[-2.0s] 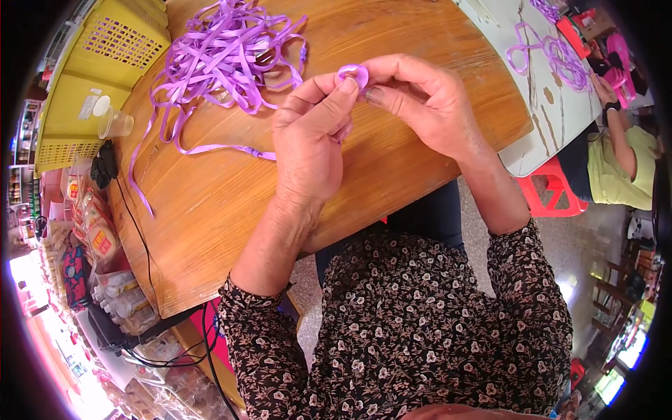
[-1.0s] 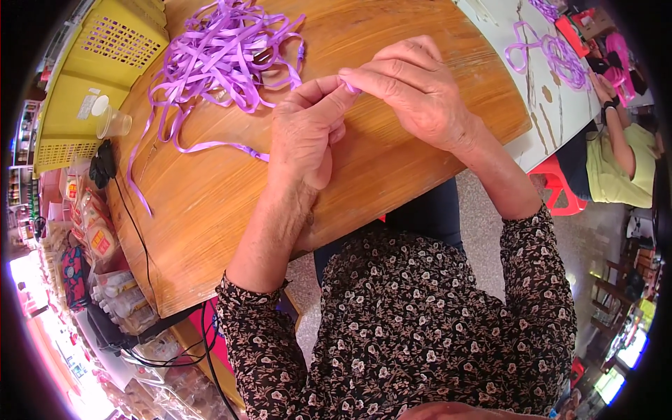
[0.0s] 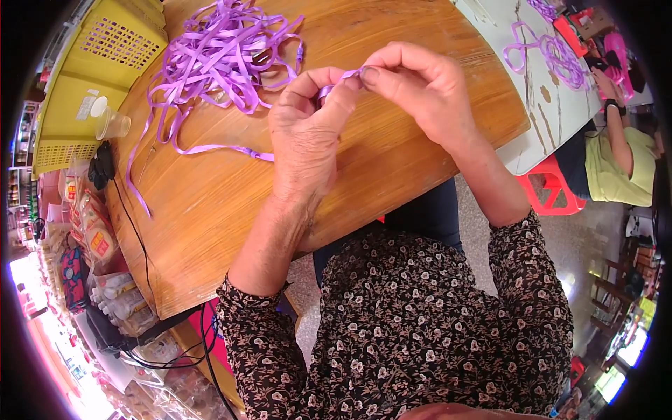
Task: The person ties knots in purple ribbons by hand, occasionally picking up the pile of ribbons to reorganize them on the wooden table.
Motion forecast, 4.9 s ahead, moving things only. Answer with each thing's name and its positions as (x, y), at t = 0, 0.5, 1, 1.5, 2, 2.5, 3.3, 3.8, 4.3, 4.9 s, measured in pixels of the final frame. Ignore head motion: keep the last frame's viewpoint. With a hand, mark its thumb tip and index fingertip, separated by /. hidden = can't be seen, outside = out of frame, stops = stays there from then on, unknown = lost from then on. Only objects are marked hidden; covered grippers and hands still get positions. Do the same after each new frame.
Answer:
purple ribbon with clasp: (348, 76) (350, 72) (356, 77) (375, 82) (375, 83) (374, 85) (375, 91) (367, 81) (379, 89) (310, 152)
left hand: (351, 79)/(348, 76) (343, 84)/(344, 76) (355, 85)/(353, 79) (368, 93)/(366, 82) (357, 93)/(357, 85) (355, 93)/(357, 86) (357, 95)/(356, 87) (343, 88)/(343, 82) (366, 93)/(361, 81) (248, 148)/(244, 129)
right hand: (369, 79)/(362, 72) (367, 79)/(357, 70) (379, 88)/(374, 76) (390, 76)/(387, 73) (398, 69)/(393, 66) (403, 64)/(394, 62) (405, 96)/(401, 79) (425, 84)/(422, 67) (408, 93)/(403, 69) (391, 59)/(381, 42)

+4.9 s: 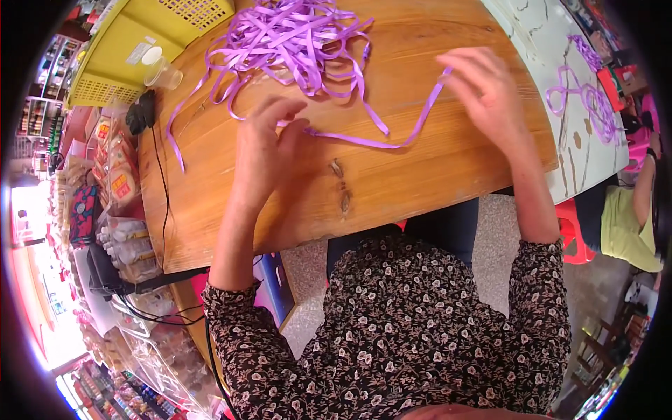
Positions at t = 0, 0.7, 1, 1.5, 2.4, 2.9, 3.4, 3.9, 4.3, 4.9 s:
purple ribbon with clasp: (362, 142) (320, 145) (331, 153) (345, 93) (333, 83) (357, 124) (357, 145) (349, 139) (349, 135) (347, 131)
left hand: (305, 124)/(305, 106) (320, 145)/(324, 138) (345, 160)/(348, 148) (218, 154)/(214, 151) (150, 183)/(153, 173) (173, 134)/(183, 122) (295, 112)/(300, 93) (315, 96)/(322, 80) (314, 93)/(315, 75) (329, 104)/(326, 91)
right hand: (451, 77)/(446, 60) (343, 150)/(324, 133) (375, 160)/(355, 145) (524, 73)/(522, 65) (572, 72)/(565, 60) (577, 63)/(569, 38) (389, 91)/(374, 62) (357, 89)/(341, 68) (359, 87)/(344, 64) (357, 94)/(347, 76)

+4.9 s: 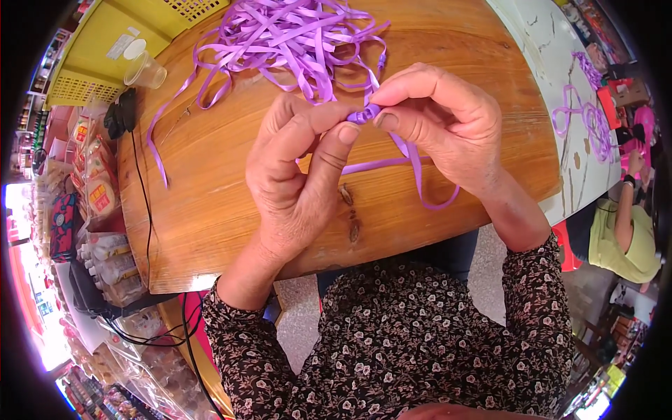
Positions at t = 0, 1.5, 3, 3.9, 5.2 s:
purple ribbon with clasp: (373, 165) (368, 175) (385, 150) (377, 173) (600, 137)
left hand: (351, 128)/(350, 112) (357, 140)/(356, 129) (369, 157)/(369, 142) (345, 122)/(365, 126) (328, 118)/(334, 110)
right hand: (386, 120)/(378, 97) (382, 131)/(381, 116) (393, 150)/(389, 132) (387, 117)/(373, 98) (621, 95)/(627, 90)

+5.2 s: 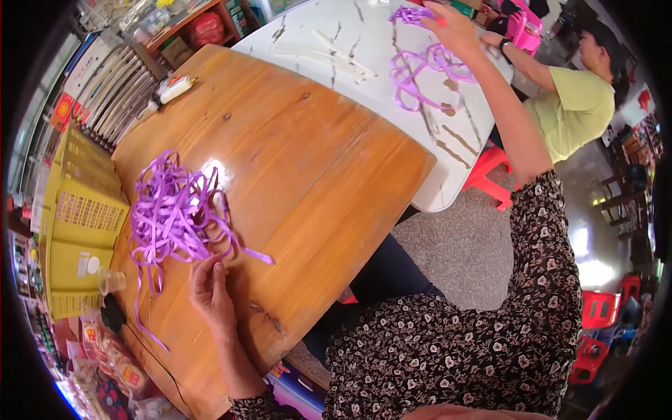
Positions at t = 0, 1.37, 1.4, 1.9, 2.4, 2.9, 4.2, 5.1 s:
purple ribbon with clasp: hidden (169, 271) (171, 282) (195, 244) (202, 217) (200, 235) (206, 242) (212, 235)
left hand: (219, 266)/(218, 259) (191, 264)/(158, 256) (195, 266)/(158, 257) (195, 257)/(208, 253) (191, 253)/(166, 238) (207, 241)/(209, 233) (200, 243)/(200, 234) (215, 239)/(215, 235)
right hand: (423, 15)/(426, 2) (94, 168)/(84, 184) (98, 198)/(91, 210) (179, 119)/(170, 118) (207, 203)/(202, 202) (212, 229)/(197, 224) (219, 240)/(208, 241) (226, 235)/(212, 227)

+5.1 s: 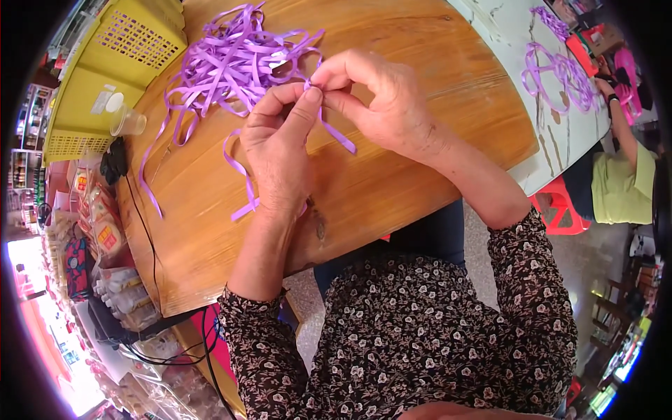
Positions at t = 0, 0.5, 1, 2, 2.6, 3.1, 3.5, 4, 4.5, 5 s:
purple ribbon with clasp: (309, 86) (310, 88) (310, 82) (313, 75) (317, 87) (313, 83) (317, 90) (312, 90) (310, 95) (320, 98)
left hand: (310, 93)/(311, 88) (307, 94)/(311, 88) (289, 86)/(289, 79) (314, 90)/(311, 81) (314, 93)/(319, 92) (307, 90)/(307, 86) (321, 97)/(321, 97) (307, 94)/(309, 88) (306, 93)/(309, 91) (320, 97)/(321, 96)
right hand: (326, 94)/(317, 75) (328, 95)/(314, 85) (357, 75)/(335, 69) (333, 86)/(312, 71) (333, 84)/(318, 70) (333, 84)/(316, 68) (334, 82)/(319, 71) (328, 96)/(313, 83) (330, 90)/(320, 82) (340, 78)/(333, 72)

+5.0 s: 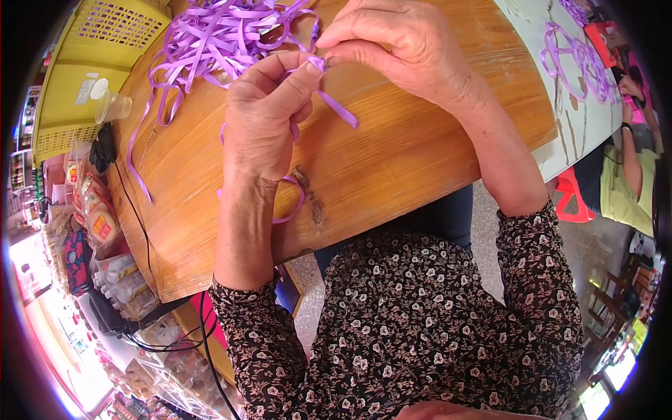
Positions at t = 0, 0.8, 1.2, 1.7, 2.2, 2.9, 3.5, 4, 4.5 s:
purple ribbon with clasp: (316, 63) (315, 49) (314, 50) (311, 47) (317, 51) (333, 43) (329, 49) (325, 45) (323, 44)
left hand: (317, 61)/(319, 61) (309, 51)/(313, 51) (304, 54)/(313, 53) (302, 51)/(307, 47) (310, 63)/(315, 56) (318, 61)/(313, 56) (308, 58)/(308, 56) (301, 57)/(302, 54) unknown
right hand: (341, 39)/(332, 32) (340, 39)/(324, 38) (340, 41)/(321, 44) (336, 45)/(324, 35) (339, 54)/(332, 46) (362, 17)/(344, 10) (342, 43)/outside (344, 36)/(325, 12) (346, 24)/(337, 23)

